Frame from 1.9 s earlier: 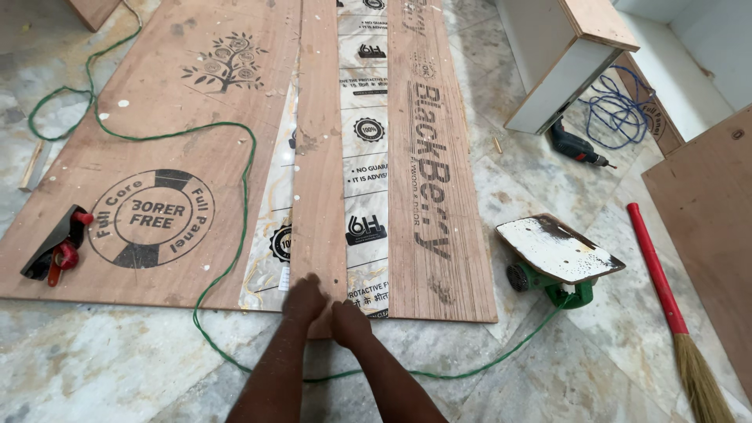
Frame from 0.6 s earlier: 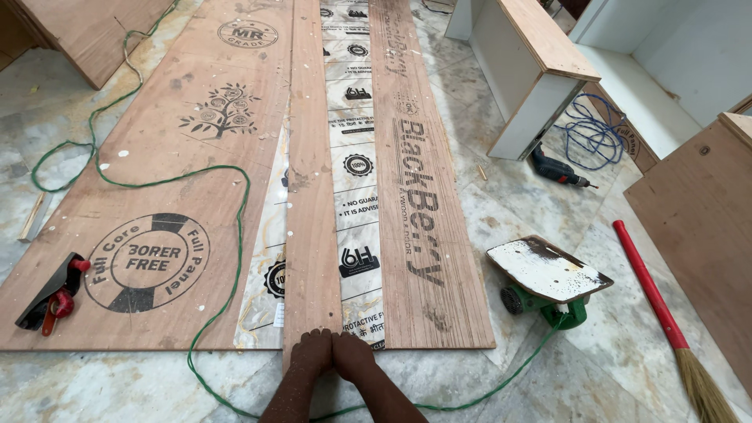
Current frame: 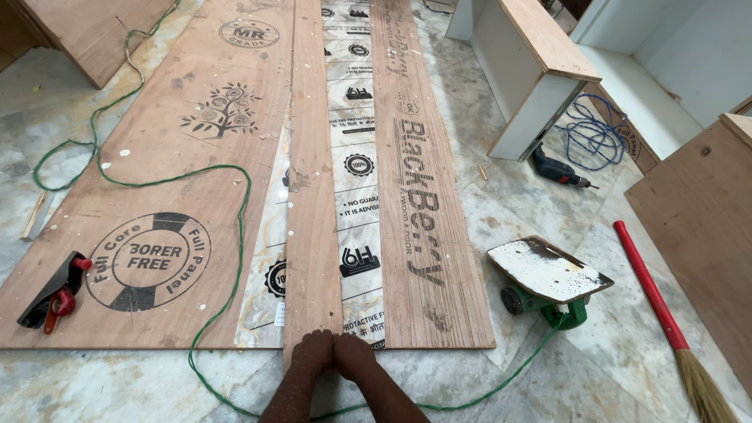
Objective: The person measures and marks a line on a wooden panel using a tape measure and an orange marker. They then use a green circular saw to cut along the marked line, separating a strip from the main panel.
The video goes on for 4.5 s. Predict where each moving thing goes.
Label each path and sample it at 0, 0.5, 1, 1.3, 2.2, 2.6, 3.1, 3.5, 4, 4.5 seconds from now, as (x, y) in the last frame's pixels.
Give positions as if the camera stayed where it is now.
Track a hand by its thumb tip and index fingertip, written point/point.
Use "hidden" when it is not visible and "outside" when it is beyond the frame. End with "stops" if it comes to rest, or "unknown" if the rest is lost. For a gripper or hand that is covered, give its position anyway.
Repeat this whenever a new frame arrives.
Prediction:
left hand: (334, 353)/(328, 339) (333, 347)/(329, 339) (332, 352)/(325, 339) (331, 349)/(323, 337) (330, 333)/(325, 323) (330, 331)/(326, 332) (328, 335)/(327, 335) (330, 331)/(327, 327) (333, 331)/(327, 309) (329, 336)/(327, 328)
right hand: (338, 352)/(337, 343) (339, 353)/(334, 344) (338, 352)/(334, 343) (337, 350)/(333, 341) (336, 340)/(334, 328) (336, 336)/(333, 325) (334, 337)/(333, 328) (336, 338)/(332, 319) (338, 339)/(337, 310) (336, 341)/(334, 328)

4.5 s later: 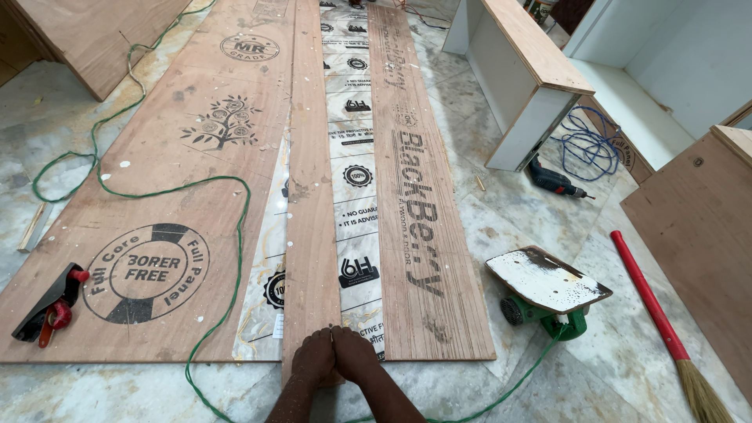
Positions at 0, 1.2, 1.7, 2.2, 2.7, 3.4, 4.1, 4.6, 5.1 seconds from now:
long narrow plywood strip: (310, 183) (312, 205) (311, 209) (309, 192) (311, 193) (317, 201) (332, 236) (340, 255) (338, 256)
left hand: (331, 345)/(328, 337) (313, 331)/(294, 320) (314, 340)/(294, 329) (315, 342)/(296, 331) (308, 346)/(286, 341) (308, 368)/(285, 384) (323, 365)/(304, 371) (316, 359)/(310, 308) (319, 343)/(309, 314)
right hand: (337, 351)/(336, 337) (392, 308)/(388, 301) (395, 307)/(391, 301) (375, 322)/(380, 315) (370, 332)/(377, 326) (341, 392)/(346, 391) (371, 371)/(367, 376) (368, 365)/(366, 373) (374, 342)/(373, 338)

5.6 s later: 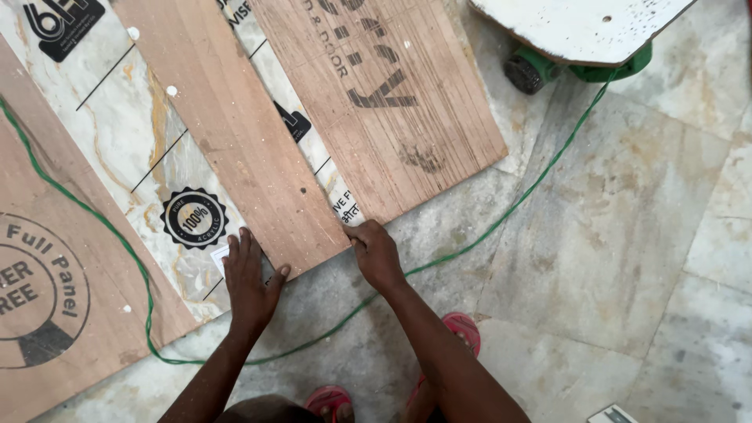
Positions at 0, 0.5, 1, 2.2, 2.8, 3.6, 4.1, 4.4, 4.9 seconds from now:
long narrow plywood strip: (233, 127) (234, 125) (234, 125) (236, 120) (241, 120) (247, 126) (244, 111) (238, 90) (210, 45)
green circular saw: (579, 29) (579, 29) (579, 29) (579, 29) (579, 29) (579, 29) (579, 29) (579, 29) (594, 14)
green power cord: (161, 358) (161, 358) (161, 358) (161, 358) (202, 344) (282, 216) (281, 186) (319, 165) (308, 189)
left hand: (286, 269)/(252, 235) (291, 276)/(251, 237) (295, 282)/(251, 238) (287, 269)/(250, 237) (334, 312)/(338, 297) (291, 222)/(281, 219) (292, 204)/(284, 162) (307, 213)/(311, 145) (294, 214)/(294, 137)
right hand: (355, 241)/(346, 230) (347, 240)/(348, 234) (347, 240)/(349, 235) (348, 240)/(352, 234) (352, 237)/(360, 226) (346, 244)/(357, 232) (342, 236)/(356, 227) (374, 225)/(380, 222) (652, 91)/(623, 93)

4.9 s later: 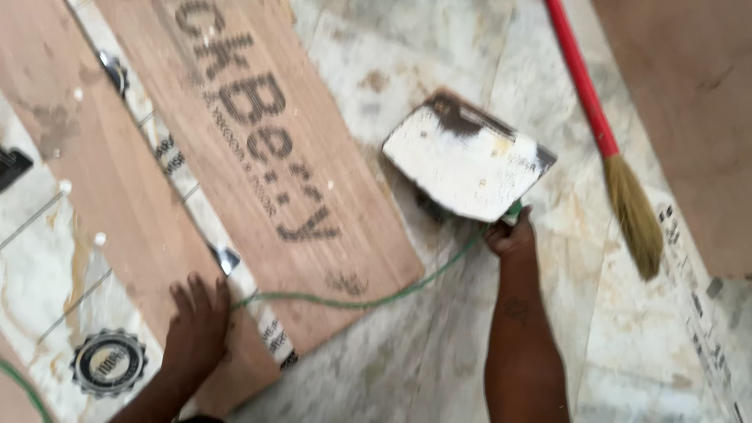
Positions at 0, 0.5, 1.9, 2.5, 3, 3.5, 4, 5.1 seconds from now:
green circular saw: (468, 162) (436, 142) outside outside (263, 410) outside outside outside
green power cord: (241, 303) (244, 311) outside (141, 389) (161, 370) (151, 377) (158, 383) (176, 389)
left hand: (226, 350)/(222, 278) (236, 344)/(224, 281) outside (240, 340)/(197, 297) (254, 339)/(225, 279) (262, 334)/(232, 276) (261, 330)/(235, 276) (255, 306)/(241, 272)
right hand: (522, 205)/(503, 204) (498, 186)/(486, 187) (362, 326)/(358, 298) (345, 372)/(343, 352) (358, 383)/(353, 365) (375, 396)/(366, 375) (392, 417)/(381, 394) (399, 422)/(395, 407)

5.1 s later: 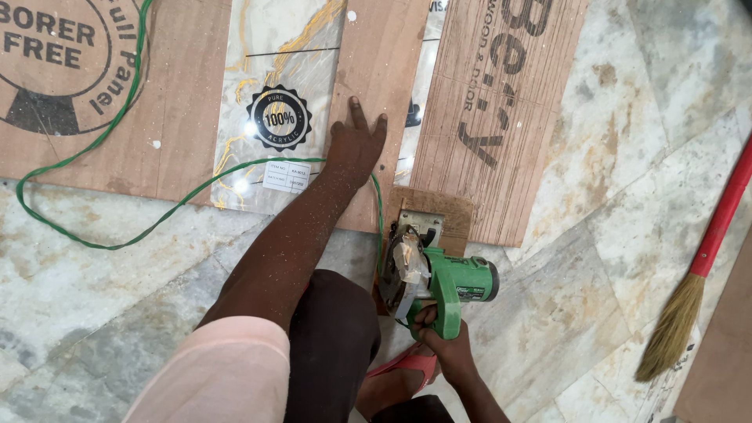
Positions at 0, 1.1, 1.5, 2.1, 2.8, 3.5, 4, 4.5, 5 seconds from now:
green circular saw: (431, 270) (432, 267) (432, 265) (432, 261) (431, 253) (431, 248) (429, 244) stops
green power cord: (270, 160) (265, 164) (264, 163) (266, 162) (266, 164) (264, 171) (263, 173) (261, 178) (260, 181)
left hand: (364, 149)/(381, 111) (361, 159)/(380, 120) (358, 163)/(379, 120) (361, 168)/(381, 120) (356, 178)/(377, 121) (353, 176)/(370, 120) (351, 170)/(367, 120) (351, 161)/(367, 124) (349, 166)/(366, 127)
right hand: (423, 333)/(426, 320) (425, 330)/(428, 319) (424, 328)/(425, 319) (424, 323)/(426, 315) (424, 315)/(426, 306) (425, 309)/(426, 301) (423, 305)/(425, 297) stops

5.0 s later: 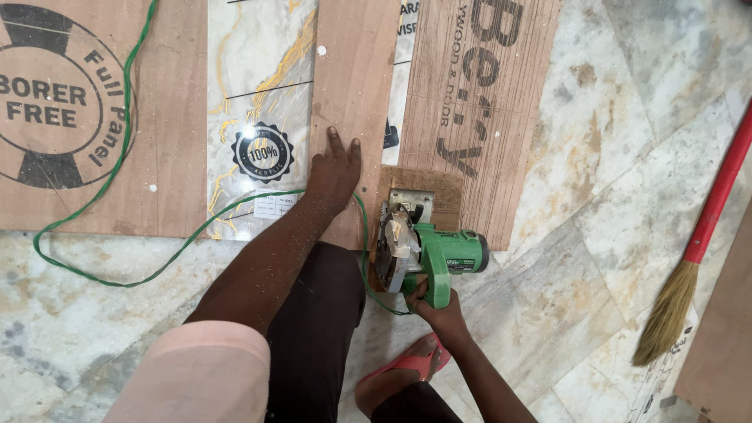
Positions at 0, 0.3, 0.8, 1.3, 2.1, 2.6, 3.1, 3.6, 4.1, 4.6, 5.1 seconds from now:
green circular saw: (421, 243) (421, 240) (423, 233) (424, 228) (427, 213) (429, 209) (429, 203) (433, 195) (432, 193) (434, 189) (435, 184)
green power cord: (254, 196) (252, 197) (253, 198) (252, 198) (255, 194) (255, 193) (253, 189) (245, 189) (263, 238) (270, 207) (278, 178)
left hand: (339, 176)/(353, 136) (340, 196)/(351, 137) (342, 197)/(352, 137) (337, 191)/(350, 138) (338, 171)/(351, 135) (336, 174)/(350, 141) (337, 204)/(351, 138) (336, 208)/(334, 184) (352, 306)/(355, 302) (350, 293)/(349, 290) (335, 254)/(333, 251)
right hand: (416, 303)/(417, 296) (415, 300)/(418, 293) (416, 293)/(417, 288) (415, 285)/(418, 278) (417, 270)/(419, 262) (418, 264)/(422, 257) (419, 257)/(421, 249) (420, 249)/(423, 243) (419, 244)/(420, 238) (421, 240)/(421, 234) (421, 234)/(421, 229)

